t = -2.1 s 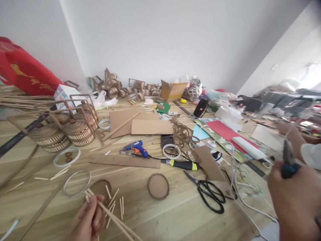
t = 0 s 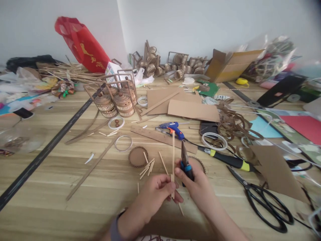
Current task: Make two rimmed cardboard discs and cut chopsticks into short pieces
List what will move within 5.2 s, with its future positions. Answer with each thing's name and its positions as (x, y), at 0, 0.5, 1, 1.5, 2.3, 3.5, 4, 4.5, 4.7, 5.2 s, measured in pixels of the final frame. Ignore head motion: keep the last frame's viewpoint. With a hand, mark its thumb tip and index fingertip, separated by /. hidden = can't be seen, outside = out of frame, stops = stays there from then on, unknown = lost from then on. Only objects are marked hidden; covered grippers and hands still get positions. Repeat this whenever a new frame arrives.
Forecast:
blue-handled pliers: (187, 167) (184, 181) (201, 202) (192, 203) (191, 203) (189, 199) (189, 201) (188, 194) (191, 195) (201, 129)
wooden chopstick: (174, 164) (165, 160) (168, 165) (180, 181) (182, 184) (182, 178) (182, 178) hidden hidden hidden
short chopstick piece: (172, 185) (167, 177) (166, 187) (174, 203) (175, 207) (174, 198) (174, 197) (169, 188) (162, 184) (154, 172)
left hand: (179, 181)/(177, 190) (175, 173)/(174, 182) (174, 183)/(173, 191) (184, 206)/(183, 214) (186, 206)/(186, 223) (180, 195)/(186, 212) (180, 196)/(184, 210) (171, 191)/(175, 201) (164, 185)/(164, 196) (153, 171)/(158, 171)
right hand: (176, 168)/(176, 167) (172, 185)/(172, 175) (196, 214)/(191, 209) (200, 227)/(190, 225) (201, 230)/(190, 225) (186, 213)/(185, 216) (193, 221)/(186, 219) (183, 206)/(179, 202) (185, 205)/(181, 202) (203, 132)/(199, 129)

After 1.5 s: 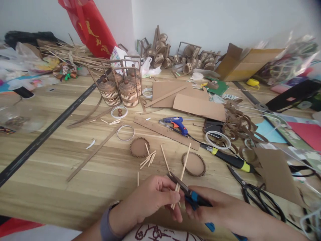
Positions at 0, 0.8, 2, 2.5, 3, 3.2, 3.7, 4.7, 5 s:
blue-handled pliers: (192, 195) (191, 196) (188, 191) (188, 193) (187, 187) (190, 188) (205, 126) (181, 183) (177, 194)
wooden chopstick: (183, 174) (184, 177) (184, 171) (184, 171) hidden hidden hidden (175, 147) (166, 155)
short chopstick piece: (175, 194) (176, 197) (174, 189) (174, 188) (170, 180) (163, 175) (156, 163) hidden hidden
left hand: (186, 197)/(183, 205) (187, 198)/(185, 213) (181, 187)/(185, 203) (182, 187)/(183, 201) (172, 182)/(174, 192) (165, 176)/(164, 186) (155, 162)/(159, 163) (171, 162)/(170, 166) (172, 167)/(170, 170)
right hand: (198, 218)/(188, 215) (199, 221)/(189, 215) (185, 203)/(184, 206) (191, 212)/(184, 209) (182, 197)/(177, 193) (184, 196)/(179, 193) (207, 129)/(204, 125) (180, 169)/(172, 169) (176, 180)/(166, 177)

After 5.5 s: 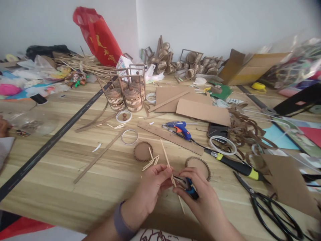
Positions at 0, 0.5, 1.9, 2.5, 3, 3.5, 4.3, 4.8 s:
blue-handled pliers: (188, 187) (193, 188) (195, 201) (193, 200) (192, 202) (192, 198) (191, 199) (204, 186)
wooden chopstick: (168, 163) (170, 165) (184, 184) (186, 185) (185, 186) (184, 183) (185, 181) (180, 174)
short chopstick piece: (172, 179) (171, 180) (179, 200) (179, 202) (178, 202) (177, 198) (177, 196) (169, 181)
left hand: (177, 169)/(172, 172) (179, 178)/(175, 179) (188, 202)/(185, 206) (189, 202)/(186, 209) (188, 201)/(185, 207) (187, 197)/(184, 208) (187, 195)/(183, 206) (168, 182)/(167, 195)
right hand: (175, 183)/(177, 179) (178, 190)/(179, 181) (201, 223)/(188, 217) (199, 223)/(181, 220) (196, 221)/(183, 222) (195, 219)/(180, 219) (195, 216)/(184, 213) (194, 186)/(192, 180)

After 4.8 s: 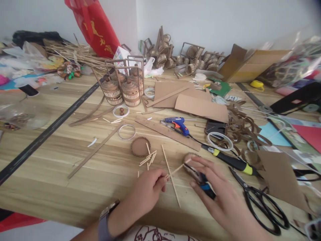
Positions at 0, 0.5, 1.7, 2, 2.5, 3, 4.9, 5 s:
blue-handled pliers: (202, 181) (180, 173) (185, 177) (182, 180) (182, 176) (182, 189) hidden (190, 192)
wooden chopstick: (178, 169) (172, 177) hidden hidden (166, 159) (173, 163) (181, 178) (181, 178)
short chopstick piece: (166, 177) hidden hidden (169, 194) (172, 186) (174, 178) (174, 190) (174, 190)
left hand: (166, 177)/(164, 190) (161, 176)/(165, 183) (180, 185)/(178, 184) (185, 190)/(178, 193) (179, 169)/(178, 174) (179, 173)/(178, 178) (183, 193)/(186, 205) (183, 192)/(185, 205)
right hand: (192, 182)/(189, 176) (174, 173)/(180, 176) (184, 182)/(174, 172) (180, 183)/(170, 175) (173, 178)/(175, 160) (187, 182)/(172, 192) unknown

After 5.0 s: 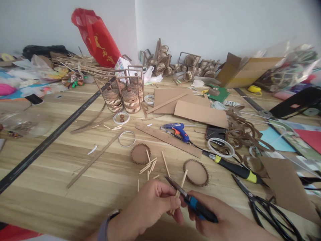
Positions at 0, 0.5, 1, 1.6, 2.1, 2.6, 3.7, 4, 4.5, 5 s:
blue-handled pliers: (192, 202) (189, 200) (189, 201) (201, 187) (179, 174) (184, 166) (182, 178) (182, 177) (210, 213) (236, 231)
wooden chopstick: (181, 187) (180, 185) (179, 186) (170, 166) hidden hidden (170, 179) (171, 179) (185, 195) (219, 213)
short chopstick piece: (175, 200) (174, 196) (173, 198) (163, 175) hidden hidden (168, 181) (169, 180) (182, 195) (216, 211)
left hand: (183, 202)/(186, 217) (185, 198)/(187, 214) (184, 196)/(182, 214) (165, 176)/(167, 187) (162, 182)/(168, 184) (161, 172)/(164, 179) (177, 173)/(178, 183) (179, 177)/(179, 186) (194, 199)/(190, 208) (233, 223)/(223, 237)
right hand: (204, 230)/(185, 219) (200, 227)/(183, 217) (193, 225)/(182, 223) (191, 192)/(188, 188) (180, 177)/(177, 175) (183, 170)/(181, 168) (170, 188)/(173, 167) (170, 187)/(172, 167) (208, 227)/(202, 228) outside

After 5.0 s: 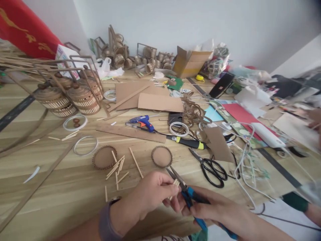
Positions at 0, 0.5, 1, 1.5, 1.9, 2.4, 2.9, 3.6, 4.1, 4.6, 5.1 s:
blue-handled pliers: (188, 193) (195, 188) (199, 178) (189, 172) (146, 176) (151, 166) (152, 159) (152, 172) (153, 179) (154, 188) (154, 187)
wooden chopstick: (176, 185) (186, 179) (187, 167) hidden hidden hidden hidden hidden hidden hidden hidden
wooden chopstick: (140, 173) (140, 173) (140, 173) (140, 173) (139, 173) (148, 166) (144, 161) (136, 155) (144, 164) stops
short chopstick piece: (174, 185) (184, 179) (185, 167) (166, 171) (150, 174) (129, 179) (138, 185) (135, 178) (139, 186) (139, 192) (138, 191)
left hand: (184, 189)/(180, 202) (192, 184)/(185, 197) (197, 170)/(187, 177) (138, 171)/(141, 175) (120, 184)/(128, 175) (127, 182)/(135, 180) (144, 176)/(145, 187) (142, 170)/(144, 179) (145, 180)/(148, 188) (148, 185)/(151, 198) (149, 183)/(149, 202)
right hand: (190, 214)/(180, 207) (198, 208)/(187, 200) (189, 179)/(194, 186) (182, 181)/(183, 181) (150, 182)/(149, 181) (151, 174)/(147, 172) (143, 166)/(144, 163) (143, 188)/(142, 169) unknown

